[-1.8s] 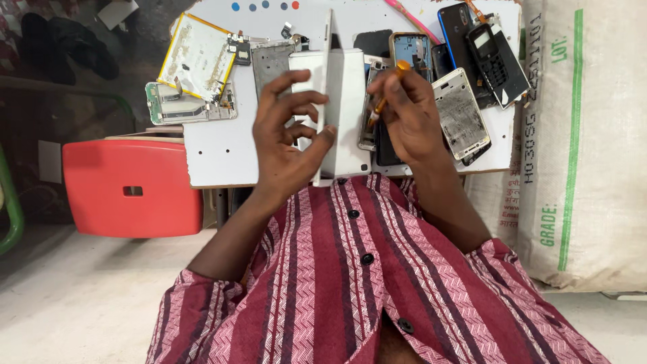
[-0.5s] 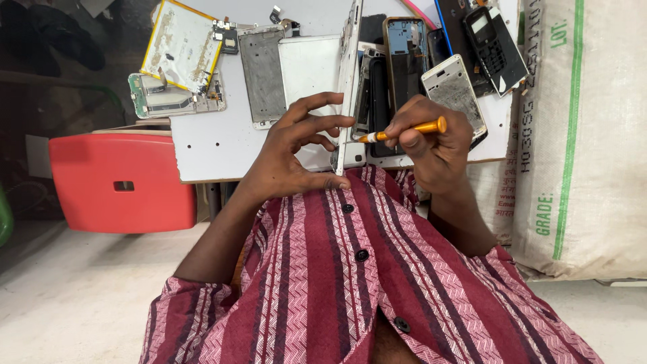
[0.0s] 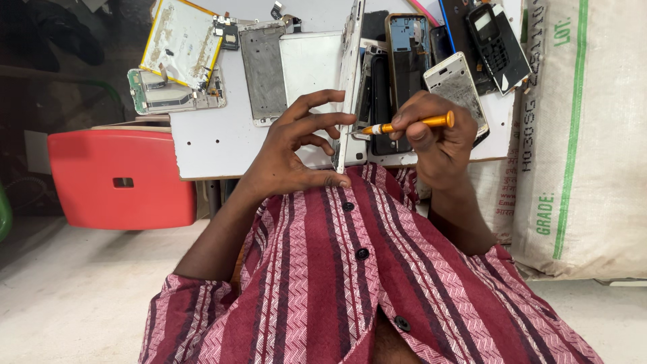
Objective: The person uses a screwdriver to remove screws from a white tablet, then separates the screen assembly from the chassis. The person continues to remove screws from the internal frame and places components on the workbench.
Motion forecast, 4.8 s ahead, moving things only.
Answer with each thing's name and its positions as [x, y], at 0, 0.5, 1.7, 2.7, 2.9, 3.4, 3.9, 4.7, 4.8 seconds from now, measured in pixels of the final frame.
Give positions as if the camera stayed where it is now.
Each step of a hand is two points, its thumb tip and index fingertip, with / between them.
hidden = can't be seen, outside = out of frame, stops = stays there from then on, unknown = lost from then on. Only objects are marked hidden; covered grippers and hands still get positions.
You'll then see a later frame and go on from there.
orange screwdriver: [404, 126] [405, 128] [400, 139] [401, 145] [389, 160] [387, 200] [400, 194] [414, 147] [423, 142]
tablet screen with orange ribbon cable: [352, 83] [350, 82] [360, 83] [339, 79] [328, 86] [322, 108] [325, 106] [333, 89] [333, 95]
white tablet chassis: [349, 83] [347, 82] [354, 83] [335, 83] [325, 90] [320, 112] [323, 110] [330, 93] [331, 99]
left hand: [348, 188]/[353, 119] [347, 187]/[351, 118] [344, 182]/[354, 129] [312, 143]/[313, 103] [294, 127]/[285, 92] [282, 139]/[273, 120] [283, 136]/[279, 116] [327, 152]/[342, 141] [328, 153]/[338, 142]
right hand: [416, 132]/[401, 123] [409, 136]/[398, 126] [370, 140]/[372, 138] [382, 145]/[374, 139] [374, 166]/[367, 153] [367, 207]/[361, 188] [379, 204]/[371, 189] [400, 153]/[390, 160] [409, 151]/[397, 160]

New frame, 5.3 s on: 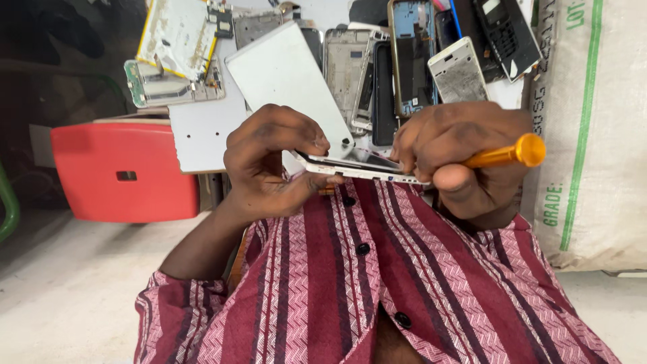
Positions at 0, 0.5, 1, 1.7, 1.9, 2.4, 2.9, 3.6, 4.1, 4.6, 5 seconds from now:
orange screwdriver: [475, 162] [435, 166] [432, 189] [452, 199] [456, 197] [420, 198] [478, 197] [456, 212] [454, 228] [449, 222] [425, 217]
tablet screen with orange ribbon cable: [359, 162] [346, 171] [333, 176] [331, 184] [331, 185] [329, 182] [329, 185] [330, 183] [328, 182] [321, 178] [314, 174]
white tablet chassis: [359, 172] [348, 180] [335, 188] [333, 194] [333, 195] [331, 193] [331, 196] [332, 195] [330, 192] [325, 189] [316, 186]
left hand: [335, 173]/[316, 148] [356, 190]/[336, 175] [351, 196]/[337, 194] [350, 214]/[333, 213] [349, 216]/[334, 215] [347, 224]/[330, 225] [342, 218]/[322, 224] [345, 215]/[326, 223] [341, 218]/[329, 224] [346, 218]/[321, 213] [340, 183]/[335, 185]
right hand: [449, 174]/[424, 170] [399, 181]/[390, 174] [409, 201]/[395, 192] [429, 195]/[417, 200] [451, 202]/[423, 203] [403, 206]/[408, 196] [488, 212]/[443, 199] [429, 227]/[417, 212] [432, 252]/[415, 210] [432, 243]/[415, 206] [400, 241]/[397, 203]

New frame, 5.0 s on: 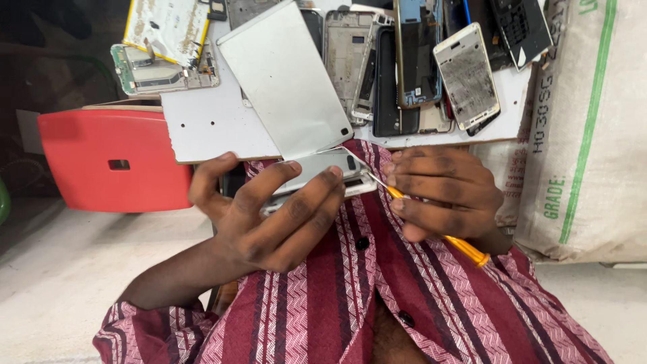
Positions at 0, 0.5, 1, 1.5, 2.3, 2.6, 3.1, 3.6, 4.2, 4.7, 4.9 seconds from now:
orange screwdriver: [430, 218] [443, 192] [422, 205] [399, 158] [387, 143] [384, 163] [402, 137] [397, 129] [561, 139] [548, 73] [544, 51]
tablet screen with orange ribbon cable: [315, 172] [317, 171] [304, 169] [289, 139] [287, 141] [291, 140] [294, 145] [296, 145] [299, 164] [313, 159] [302, 151]
white tablet chassis: [317, 184] [319, 183] [306, 177] [291, 146] [288, 148] [293, 148] [296, 153] [300, 154] [304, 176] [318, 170] [307, 163]
white phone frame with worn metal plate: [466, 76] [466, 76] [466, 76] [466, 76] [466, 76] [466, 76] [466, 76] [466, 76] [526, 72] stops
left hand: [343, 181]/[337, 184] [334, 188]/[335, 189] [307, 194]/[293, 202] [297, 184]/[293, 190] [293, 173]/[286, 188] [294, 176]/[283, 190] [289, 182]/[278, 194] [284, 197]/[266, 197] [269, 199]/[252, 207] [278, 189]/[260, 190] [268, 183]/[246, 185]
right hand: [403, 242]/[401, 203] [423, 215]/[402, 189] [418, 228]/[391, 207] [379, 167]/[368, 156] [365, 146]/[362, 135] [355, 159]/[358, 147] [383, 135]/[375, 132] [382, 112]/[379, 114] [540, 105]/[535, 97] [566, 15]/[571, 11] [537, 1]/outside

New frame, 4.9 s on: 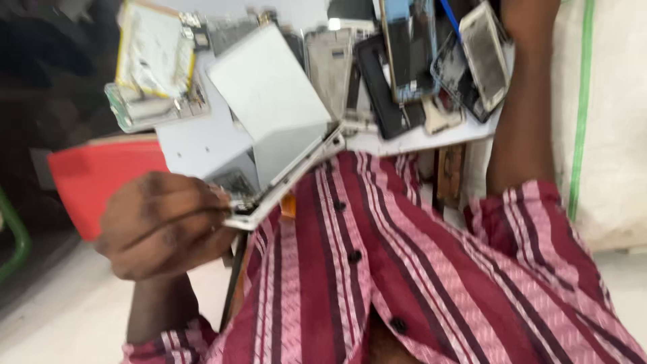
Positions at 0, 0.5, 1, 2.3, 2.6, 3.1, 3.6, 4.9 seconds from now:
orange screwdriver: [515, 45] outside [512, 20] [342, 127] [334, 126] [323, 137] [313, 154] [323, 96]
tablet screen with orange ribbon cable: [271, 167] [269, 159] [263, 161] [260, 163] [253, 164] [241, 174] [239, 179] [255, 112]
white tablet chassis: [277, 178] [275, 170] [270, 172] [264, 172] [258, 173] [244, 184] [241, 192] [250, 118]
white phone frame with worn metal plate: [485, 56] [455, 95] [448, 102] stops
white-bezel phone screen: hidden [456, 23] [469, 36] stops
left hand: [240, 201]/[217, 205] [244, 199]/[225, 200] [241, 196]/[220, 199] [257, 209]/[239, 210] [253, 213]/[237, 213] [220, 230]/[205, 230] [199, 227]/[175, 209] [237, 185]/[151, 46]
right hand: outside [475, 16]/outside [484, 18]/outside [331, 165]/[320, 137] [329, 166]/[317, 145] [325, 180]/[306, 156] [330, 207]/[300, 176] [308, 176]/[303, 72]

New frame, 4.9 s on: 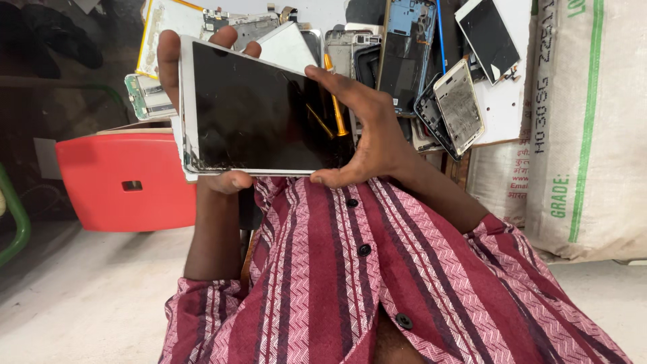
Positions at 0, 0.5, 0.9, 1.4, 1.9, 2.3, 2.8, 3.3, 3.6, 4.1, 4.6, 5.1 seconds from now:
tablet screen with orange ribbon cable: [268, 111] [279, 110] [287, 99] [309, 83] [319, 68] [314, 73] [315, 79] [319, 84] [313, 83] [309, 85] [360, 69] [373, 62]
white tablet chassis: [263, 116] [267, 120] [272, 135] [264, 129] [254, 129] [241, 134] [239, 138] [240, 142] [236, 143] [239, 148] [232, 141] [189, 115]
left hand: [249, 181]/[169, 45] [250, 172]/[184, 37] [249, 146]/[210, 42] [235, 147]/[216, 34] [211, 153]/[213, 50] [180, 145]/[208, 48] [181, 130]/[213, 56] [196, 131]/[215, 61] [198, 138]/[213, 61] [204, 141]/[207, 71] [206, 143]/[193, 65] [107, 97]/[160, 35]
right hand: [318, 175]/[315, 72] [327, 175]/[317, 83] [341, 149]/[319, 82] [365, 112]/[320, 92] [393, 95]/[371, 107] [393, 76]/[359, 78] [365, 90]/[353, 88] [368, 98]/[359, 100] [367, 101]/[356, 96] [361, 113]/[353, 112] [407, 100]/[398, 92] [417, 82]/[407, 71]

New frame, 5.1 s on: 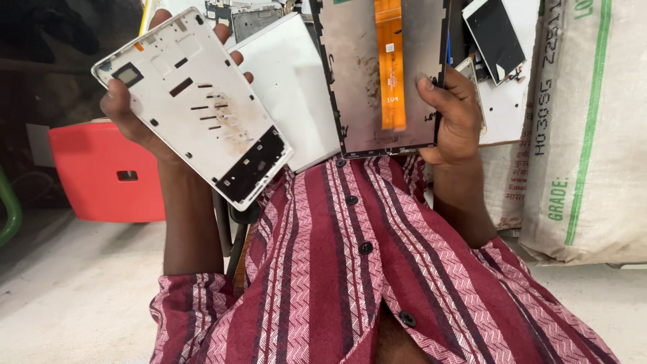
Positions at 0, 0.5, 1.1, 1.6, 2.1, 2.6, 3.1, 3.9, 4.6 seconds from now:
orange screwdriver: hidden hidden hidden hidden hidden hidden hidden [398, 96] [369, 97]
tablet screen with orange ribbon cable: [382, 61] [384, 59] [387, 57] [390, 52] [393, 49] [390, 49] [384, 55] [316, 74] [104, 66]
white tablet chassis: [194, 108] [198, 90] [246, 91] [259, 106] [246, 95] stops
left hand: [110, 87]/[165, 25] [107, 80]/[138, 9] [171, 67]/[188, 18] [223, 65]/[204, 57] [336, 124]/[321, 97] [336, 103]/[329, 98] [326, 101]/[325, 96] [281, 64]/[295, 63] [32, 70]/[58, 64]
right hand: [426, 83]/[416, 71] [425, 79]/[411, 63] [434, 71]/[415, 55] [441, 68]/[417, 56] [444, 68]/[421, 51] [438, 69]/[415, 52] [435, 69]/[412, 54] [398, 82]/[390, 60] [381, 107]/[378, 95]

